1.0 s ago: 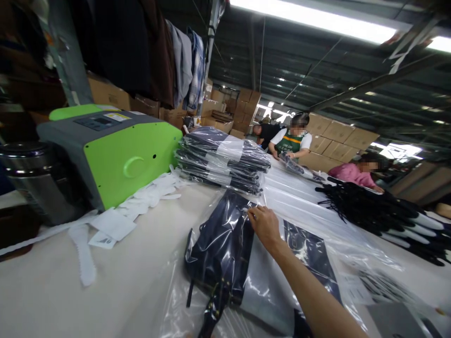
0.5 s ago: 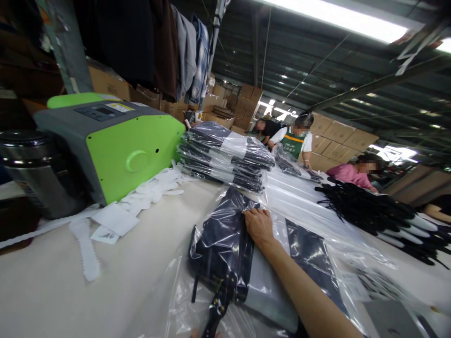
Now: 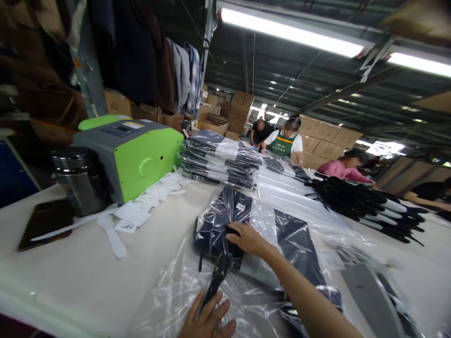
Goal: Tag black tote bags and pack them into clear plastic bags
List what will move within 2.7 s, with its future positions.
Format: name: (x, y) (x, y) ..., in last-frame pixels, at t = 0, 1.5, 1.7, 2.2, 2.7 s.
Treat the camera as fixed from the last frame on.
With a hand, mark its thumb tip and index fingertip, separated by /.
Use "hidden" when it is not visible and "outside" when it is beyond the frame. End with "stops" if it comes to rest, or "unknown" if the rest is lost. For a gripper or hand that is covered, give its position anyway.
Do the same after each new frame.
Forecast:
black tote bag with white paper band: (262, 242) (277, 238) (289, 250) (289, 250) (295, 253)
clear plastic bag: (254, 272) (279, 291) (295, 309) (312, 337) (289, 295)
left hand: (224, 336)/(233, 328) (186, 306)/(171, 313) outside/(185, 326) outside outside
right hand: (226, 237)/(225, 231) (312, 272)/(315, 257) outside outside unknown

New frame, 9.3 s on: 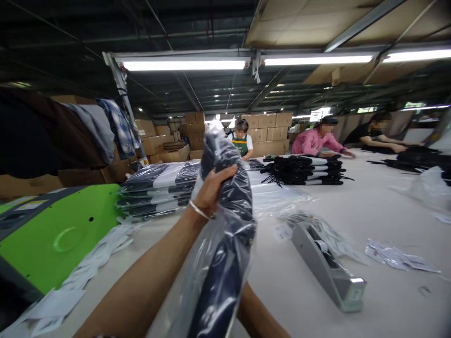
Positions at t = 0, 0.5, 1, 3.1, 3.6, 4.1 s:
black tote bag with white paper band: (229, 221) (222, 250) (222, 241) (223, 237) stops
clear plastic bag: (218, 244) (228, 272) (225, 285) (231, 289) (228, 268) (229, 265)
left hand: (234, 168)/(234, 172) (275, 236)/(269, 251) (247, 261)/(254, 262) unknown

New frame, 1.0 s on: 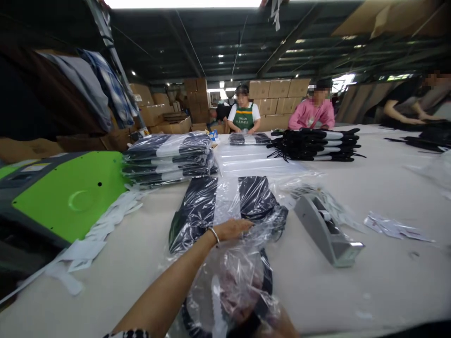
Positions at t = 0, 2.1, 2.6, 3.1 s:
clear plastic bag: (229, 244) (233, 247) (231, 231) (233, 228)
right hand: (251, 285)/(242, 284) (287, 239)/(291, 229) (236, 198)/(241, 188) (244, 183)/(250, 176)

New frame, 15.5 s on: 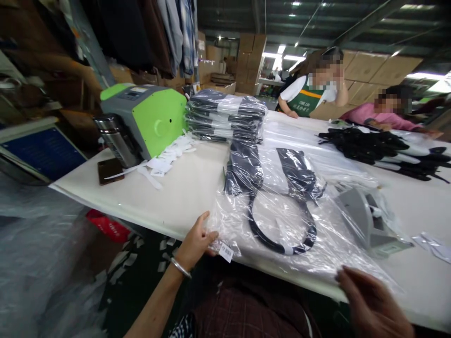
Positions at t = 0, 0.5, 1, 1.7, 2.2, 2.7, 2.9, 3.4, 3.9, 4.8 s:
clear plastic bag: (278, 208) (276, 210) (275, 210) (277, 207) (259, 207) (278, 208) (284, 209) (286, 208) (291, 196) (281, 198)
small white barcode label: (225, 252) (220, 249) (225, 245) (233, 223) outside hidden hidden hidden hidden hidden
left hand: (218, 229)/(208, 214) (222, 241)/(208, 216) (224, 241)/(214, 211) (224, 252)/(228, 246) (181, 256)/(174, 234) unknown
right hand: (318, 278)/(320, 269) (225, 252)/(226, 254) (230, 243)/(227, 247) (236, 226)/(236, 221) outside (260, 231)/(250, 224) (272, 207)/(267, 193) (236, 232)/(236, 206) (271, 183)/(269, 188) (270, 183)/(271, 187)

